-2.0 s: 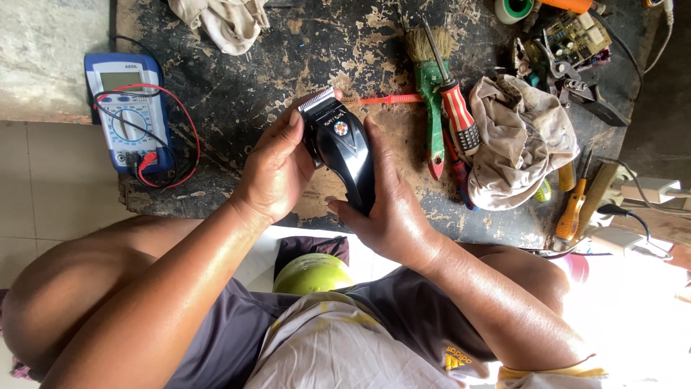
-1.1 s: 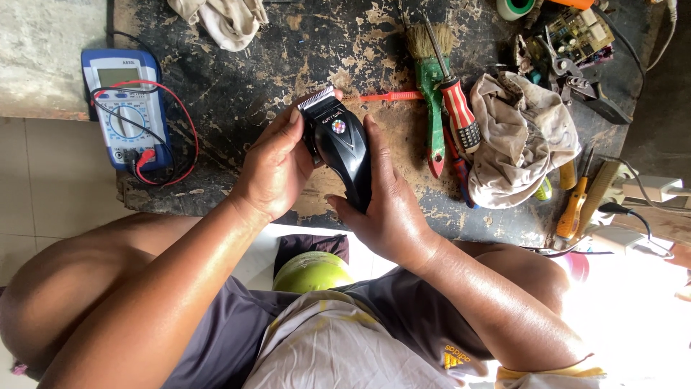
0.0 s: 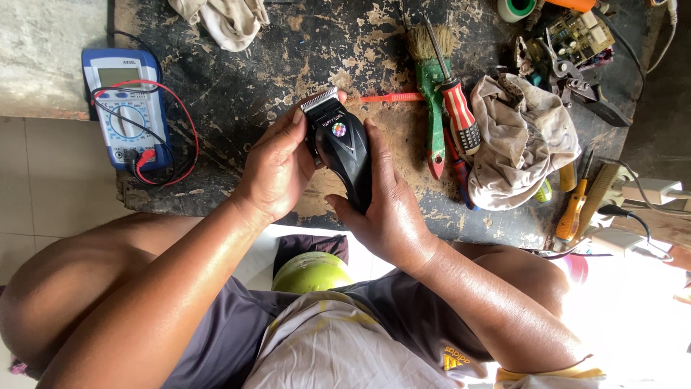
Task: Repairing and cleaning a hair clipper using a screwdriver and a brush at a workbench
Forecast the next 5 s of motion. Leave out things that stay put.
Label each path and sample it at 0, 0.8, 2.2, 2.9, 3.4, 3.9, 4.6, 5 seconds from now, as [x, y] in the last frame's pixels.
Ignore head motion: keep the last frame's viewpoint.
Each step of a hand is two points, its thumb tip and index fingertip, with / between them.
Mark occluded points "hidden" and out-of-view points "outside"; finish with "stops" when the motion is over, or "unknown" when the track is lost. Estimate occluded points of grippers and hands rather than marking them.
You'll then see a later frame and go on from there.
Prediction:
black hair clipper: [344, 149] [343, 150] [346, 152] [345, 153] [344, 153] [344, 154] [334, 145] [299, 149]
left hand: [306, 109]/[331, 90] [301, 110]/[328, 87] [304, 118]/[329, 91] [302, 116]/[328, 92] [300, 119]/[328, 95] [303, 119]/[330, 96] [354, 138]/[318, 84] [324, 119]/[304, 95]
right hand: [331, 196]/[370, 113] [331, 198]/[370, 117] [333, 200]/[370, 121] [332, 203]/[373, 123] [331, 205]/[373, 123] [331, 204]/[373, 125] [327, 195]/[366, 131] [373, 167]/[380, 134]

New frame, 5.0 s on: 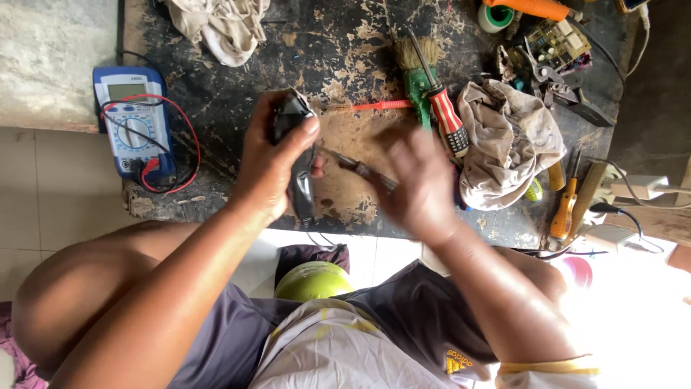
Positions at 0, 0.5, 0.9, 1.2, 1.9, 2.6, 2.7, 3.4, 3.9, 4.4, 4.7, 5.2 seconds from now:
black hair clipper: [296, 151] [303, 173] [293, 174] [325, 172] [341, 183] [282, 160] [282, 162] [293, 163] [289, 164] [288, 167] [290, 170] [293, 170]
red and white handled screwdriver: [444, 109] [445, 99] [428, 136] [402, 163] [394, 166] [417, 166] [414, 170] [408, 172] [413, 168] [400, 178] [399, 190] [406, 194]
left hand: [318, 122]/[300, 101] [316, 146]/[327, 135] [314, 151]/[320, 131] [348, 190]/[345, 155] [351, 195]/[344, 161] [319, 173]/[320, 141] [316, 177]/[319, 143] [318, 180]/[319, 152] [315, 180]/[316, 158] [313, 183]/[315, 158] [313, 190]/[317, 161] [315, 192]/[319, 162]
right hand: [367, 168]/[373, 135] [451, 110]/[453, 83] [423, 147]/[420, 122] [365, 184]/[369, 157] [362, 194]/[362, 155] [404, 173]/[396, 146] [401, 177]/[392, 154] [402, 170]/[394, 151] [409, 154]/[407, 153] [381, 182]/[388, 157] [382, 198]/[383, 164] [392, 203]/[391, 187]

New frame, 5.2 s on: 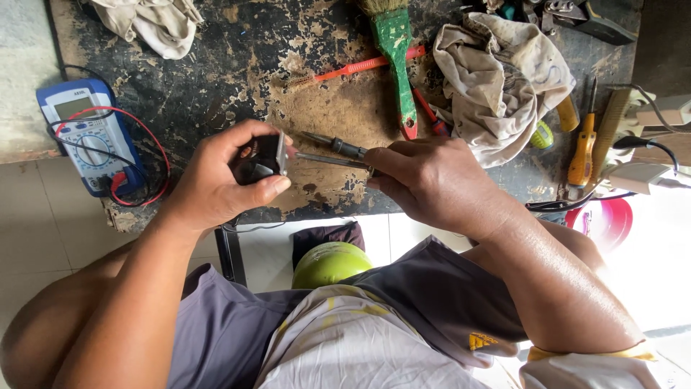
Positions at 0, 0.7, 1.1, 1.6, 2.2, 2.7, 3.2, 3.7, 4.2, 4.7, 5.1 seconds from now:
black hair clipper: [257, 163] [249, 159] [259, 166] [270, 165] [289, 137] [319, 120] [319, 123] [317, 125] [315, 130] [311, 129] [308, 130]
red and white handled screwdriver: [383, 169] [377, 159] [379, 177] [393, 106] [402, 102] stops
left hand: [285, 183]/[286, 149] [279, 176]/[277, 148] [288, 184]/[287, 154] [292, 160]/[277, 130] [325, 127]/[273, 101] [315, 112]/[287, 92] [315, 115]/[288, 97] [261, 99]/[292, 86] [266, 96]/[296, 74] [261, 99]/[291, 69] [262, 95]/[286, 64]
right hand: [370, 180]/[367, 163] [365, 153]/[359, 155] [357, 192]/[363, 170] [377, 115]/[387, 99] [306, 185]/[306, 130] [320, 168]/[340, 84] [319, 172]/[339, 89] [310, 175]/[331, 83] [309, 176]/[329, 88] [307, 173]/[327, 90] [306, 172]/[323, 85]

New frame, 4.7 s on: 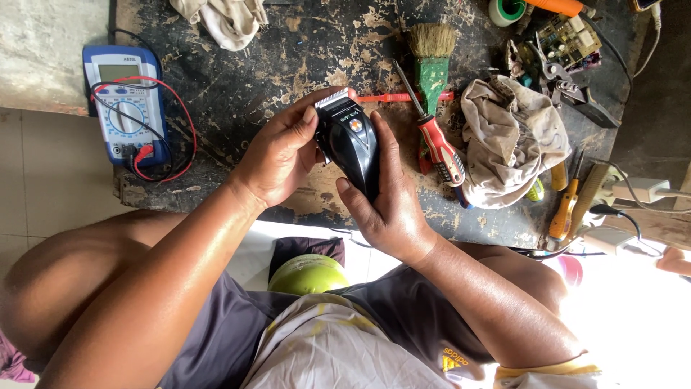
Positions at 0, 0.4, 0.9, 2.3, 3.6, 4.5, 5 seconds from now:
black hair clipper: [353, 144] [350, 143] [345, 142] [342, 148] [334, 150] [290, 178] [281, 178]
red and white handled screwdriver: [434, 136] [434, 136] [434, 136] [434, 136] [434, 136] [428, 129] [415, 164]
left hand: [315, 107]/[343, 86] [317, 103]/[340, 81] [310, 104]/[334, 84] [303, 110]/[333, 95] [341, 136]/[327, 104] [320, 169]/[316, 133] [306, 165]/[306, 150]
right hand: [342, 183]/[378, 112] [341, 181]/[376, 108] [338, 180]/[370, 105] [329, 196]/[367, 117] [327, 194]/[367, 122] [418, 140]/[423, 115] [395, 164]/[390, 156]

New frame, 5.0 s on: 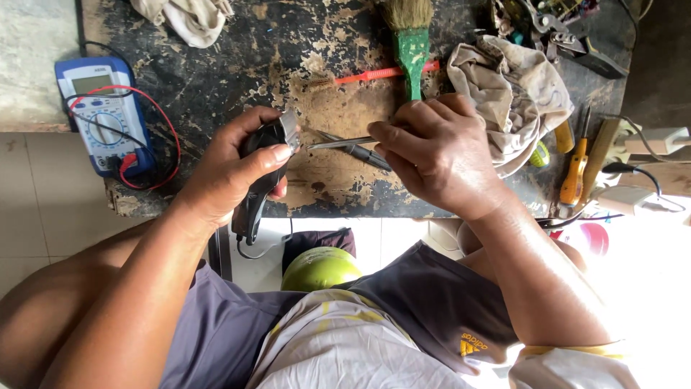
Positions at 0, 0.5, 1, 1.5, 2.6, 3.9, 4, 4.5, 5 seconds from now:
black hair clipper: [262, 169] [266, 171] [263, 172] [268, 171] [268, 168] [285, 152] [289, 148] [314, 133] [330, 125]
red and white handled screwdriver: [395, 137] [392, 135] [394, 136] [397, 131] [398, 138] [409, 100] [409, 95] [413, 98] [413, 98]
left hand: [286, 152]/[286, 137] [293, 154]/[293, 141] [292, 157]/[291, 142] [294, 154]/[294, 140] [292, 149]/[290, 134] [313, 142]/[302, 116] [312, 142]/[292, 104] [345, 131]/[287, 94] [341, 124]/[301, 86]
right hand: [378, 141]/[373, 132] [379, 137]/[371, 127] [375, 132]/[366, 127] [380, 123]/[371, 120] [381, 135]/[367, 124] [391, 102]/[389, 81] [387, 102]/[389, 71] [315, 187]/[323, 115] [311, 178]/[352, 99]

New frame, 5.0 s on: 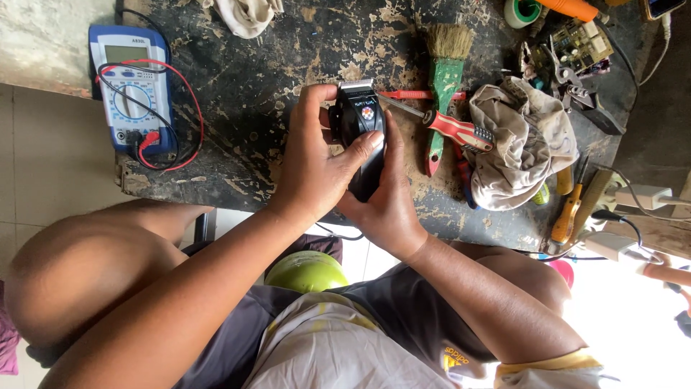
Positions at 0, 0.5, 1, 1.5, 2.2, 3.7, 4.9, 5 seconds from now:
black hair clipper: [362, 136] [364, 136] [364, 138] [358, 141] [356, 142] stops
left hand: [373, 138]/[341, 95] [367, 130]/[345, 97] [343, 116]/[341, 103] [321, 106]/[336, 102] [323, 99]/[353, 88] [320, 102]/[350, 90] [315, 99]/[354, 93] [315, 96]/[358, 91]
right hand: [334, 185]/[386, 115] [338, 185]/[384, 113] [344, 188]/[381, 117] [346, 196]/[385, 118] [339, 192]/[379, 121] [339, 198]/[381, 120] stops

